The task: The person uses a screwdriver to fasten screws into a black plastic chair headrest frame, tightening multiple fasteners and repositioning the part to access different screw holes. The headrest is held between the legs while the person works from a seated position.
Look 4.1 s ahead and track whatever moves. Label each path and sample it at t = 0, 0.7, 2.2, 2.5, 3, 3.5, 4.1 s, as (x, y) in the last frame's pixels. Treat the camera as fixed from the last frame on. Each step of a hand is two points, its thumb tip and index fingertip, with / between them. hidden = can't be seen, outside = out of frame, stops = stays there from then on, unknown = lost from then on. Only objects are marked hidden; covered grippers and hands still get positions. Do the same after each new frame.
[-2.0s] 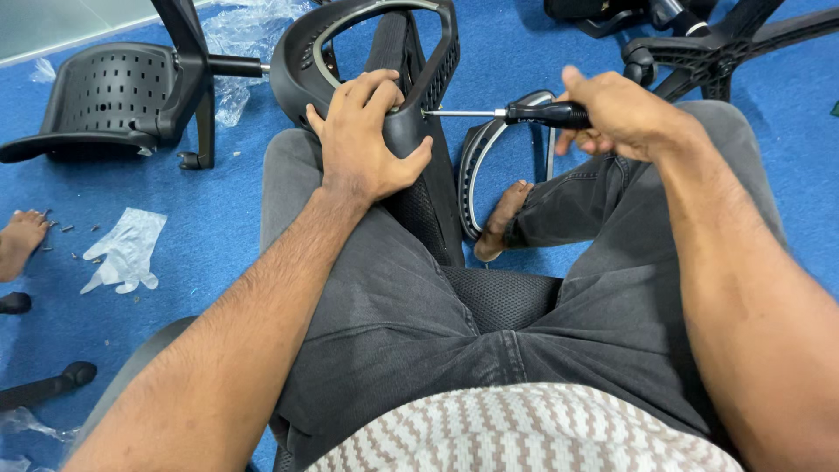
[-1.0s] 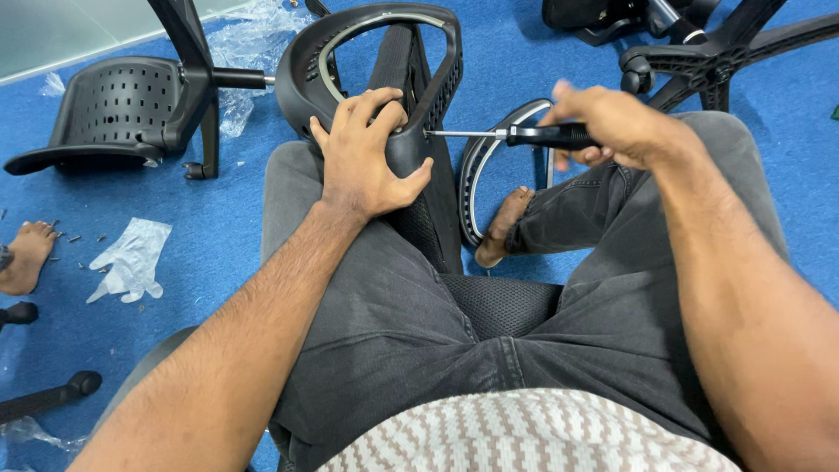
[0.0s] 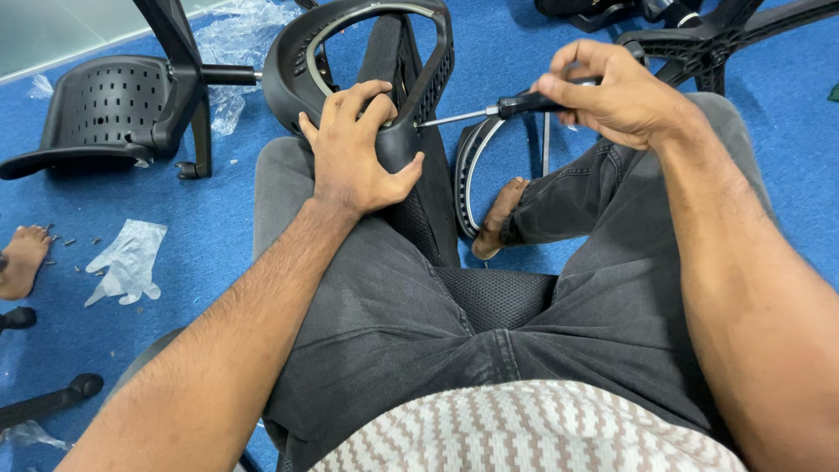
black-handled screwdriver: (511, 106) (510, 118) (511, 116) (514, 125) (512, 128) (506, 119) (488, 96)
black plastic headrest frame: (359, 71) (361, 72) (361, 69) (361, 72) (360, 74) (364, 75) (401, 86)
left hand: (414, 160)/(393, 124) (415, 161)/(392, 124) (416, 158)/(392, 123) (416, 160)/(393, 123) (416, 160)/(393, 123) (435, 159)/(412, 119) (375, 99)/(315, 166)
right hand: (545, 85)/(547, 81) (543, 88)/(542, 118) (549, 108)/(546, 100) (538, 81)/(524, 112) (535, 149)/(521, 126) (481, 95)/(490, 139) (456, 94)/(462, 130)

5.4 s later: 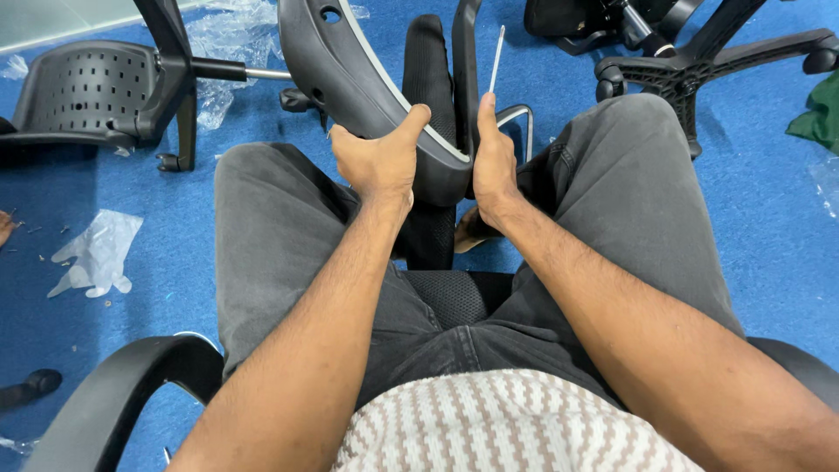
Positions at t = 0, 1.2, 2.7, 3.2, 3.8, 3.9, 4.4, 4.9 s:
black-handled screwdriver: (492, 89) (483, 149) (486, 112) (482, 116) (484, 102) (467, 114) (471, 103) (548, 103)
black plastic headrest frame: (387, 81) (408, 90) (420, 59) (436, 55) (427, 63) (411, 76) (398, 70) (395, 72)
black mesh chair cushion: (430, 210) (430, 210) (428, 164) (421, 145) (412, 168) (404, 180) (407, 166) (407, 166)
left hand: (424, 107)/(370, 109) (411, 110)/(399, 119) (464, 216)/(384, 155) (442, 164)/(393, 154) (357, 62)/(388, 70) (370, 50)/(372, 92) (387, 77)/(380, 98) (376, 75)/(369, 94)
right hand: (490, 98)/(456, 136) (473, 114)/(446, 149) (456, 84)/(463, 113) (456, 69)/(450, 99) (443, 74)/(440, 112) (427, 86)/(422, 130) (486, 124)/(484, 111) (583, 59)/(581, 62)

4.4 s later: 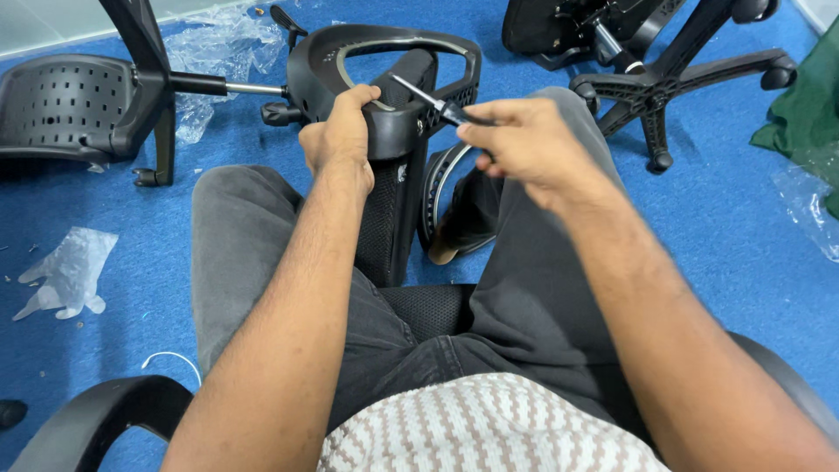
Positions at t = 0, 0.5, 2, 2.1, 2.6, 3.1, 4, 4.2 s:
black-handled screwdriver: (454, 115) (527, 115) (509, 108) (507, 107) (485, 143) (478, 174) (481, 164) (484, 154)
black plastic headrest frame: (383, 84) (380, 85) (376, 84) (372, 86) (344, 75) (351, 78) (356, 77) (356, 70)
left hand: (372, 91)/(365, 110) (362, 88)/(355, 107) (359, 88)/(350, 107) (358, 86)/(349, 105) (349, 87)/(321, 108) (353, 89)/(306, 100) stops
right hand: (469, 135)/(467, 123) (558, 73)/(556, 76) (556, 70)/(543, 76) (560, 79)/(544, 83) (534, 120)/(518, 159) (500, 149)/(483, 189) (496, 162)/(498, 185) (497, 163)/(503, 159)

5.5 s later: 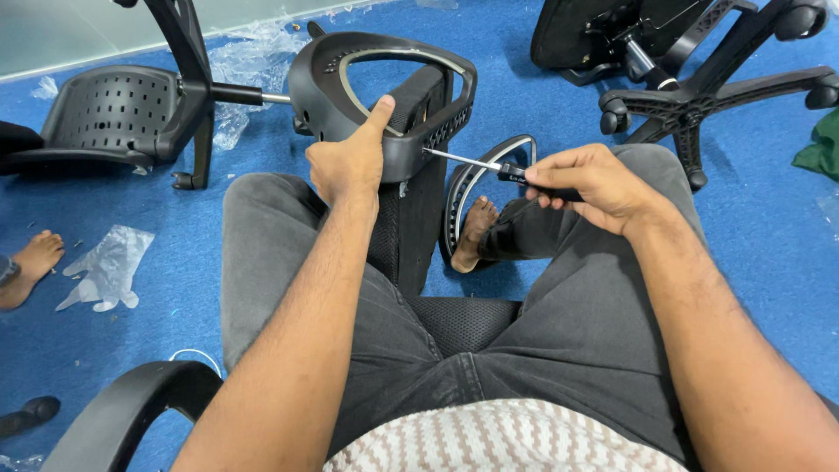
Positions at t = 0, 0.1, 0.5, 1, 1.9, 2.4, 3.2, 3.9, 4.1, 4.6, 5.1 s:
black-handled screwdriver: (513, 173) (513, 174) (518, 157) (515, 178) (517, 154) (517, 147) (515, 146) (510, 167) (520, 152) (492, 153) (447, 178)
left hand: (389, 108)/(353, 139) (394, 108)/(351, 144) (387, 112)/(368, 139) (390, 110)/(350, 144) (385, 114)/(331, 144) (383, 111)/(329, 141) (380, 115)/(326, 147) (381, 114)/(329, 152) (381, 114)/(329, 155) (389, 114)/(337, 158) (390, 116)/(347, 138)
right hand: (534, 172)/(526, 180) (544, 150)/(535, 181) (546, 153)/(537, 159) (541, 179)/(529, 192) (548, 148)/(545, 114) (544, 152)/(540, 142) (561, 146)/(558, 120) (546, 140)/(524, 187) (559, 139)/(546, 169) (467, 123)/(475, 154) (420, 123)/(427, 147)

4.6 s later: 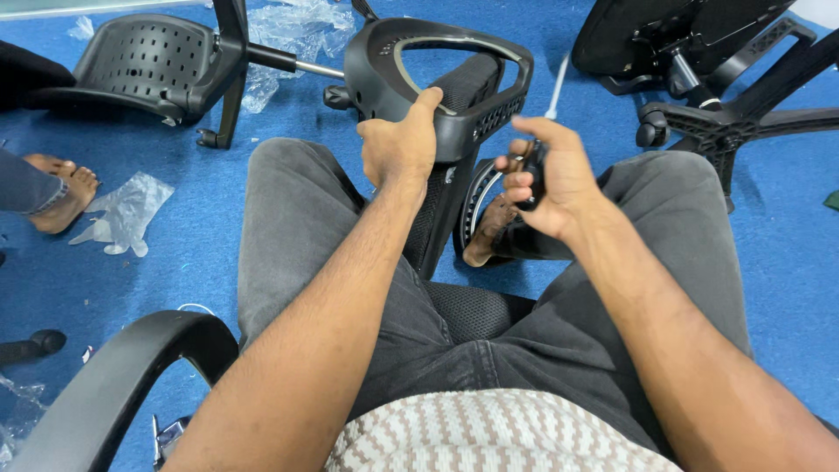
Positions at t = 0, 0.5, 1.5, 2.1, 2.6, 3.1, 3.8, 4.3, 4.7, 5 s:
black-handled screwdriver: (539, 147) (488, 166) (494, 154) (502, 167) (494, 160) (501, 166) (512, 159) (502, 140) (516, 139) (511, 137)
black plastic headrest frame: (438, 84) (437, 75) (429, 77) (430, 84) (425, 82) (424, 73) (432, 75) (420, 79) (453, 67) (458, 67)
left hand: (440, 93)/(377, 133) (442, 95)/(393, 112) (432, 86)/(421, 106) (428, 85)/(422, 107) (472, 88)/(357, 111) (491, 133)/(421, 78) (489, 136)/(426, 70) (459, 142)/(419, 111) (468, 115)/(444, 87) (461, 126)/(436, 91)
right hand: (519, 112)/(520, 145) (469, 106)/(472, 132) (484, 107)/(478, 136) (480, 112)/(483, 156) (476, 100)/(476, 138) (484, 121)/(488, 143) (489, 125)/(494, 134) (466, 126)/(479, 153) (486, 112)/(493, 143) (481, 141)/(486, 155)

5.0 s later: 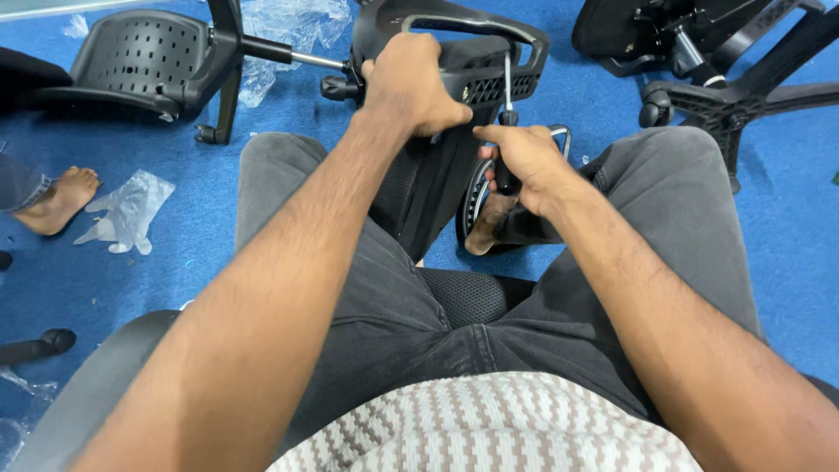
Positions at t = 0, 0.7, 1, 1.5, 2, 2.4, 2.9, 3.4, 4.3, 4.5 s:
black-handled screwdriver: (507, 125) (551, 125) (535, 130) (537, 129) (529, 144) (536, 134) (547, 129) (552, 122) (541, 130) (539, 127)
black plastic headrest frame: (451, 55) (424, 64) (411, 66) (415, 64) (417, 62) (418, 60) stops
left hand: (456, 115)/(429, 81) (443, 131)/(400, 94) (431, 130)/(389, 112) (436, 137)/(391, 100) (437, 135)/(388, 85) (442, 133)/(392, 81) (449, 129)/(406, 89) (452, 130)/(407, 88) (445, 129)/(400, 95) (446, 130)/(398, 84)
right hand: (477, 130)/(483, 144) (586, 120)/(568, 124) (569, 124)/(553, 127) (570, 122)/(552, 127) (559, 136)/(554, 170) (573, 121)/(572, 147) (594, 116)/(581, 106) (617, 111)/(604, 97) (598, 112)/(575, 130) (595, 119)/(595, 110)

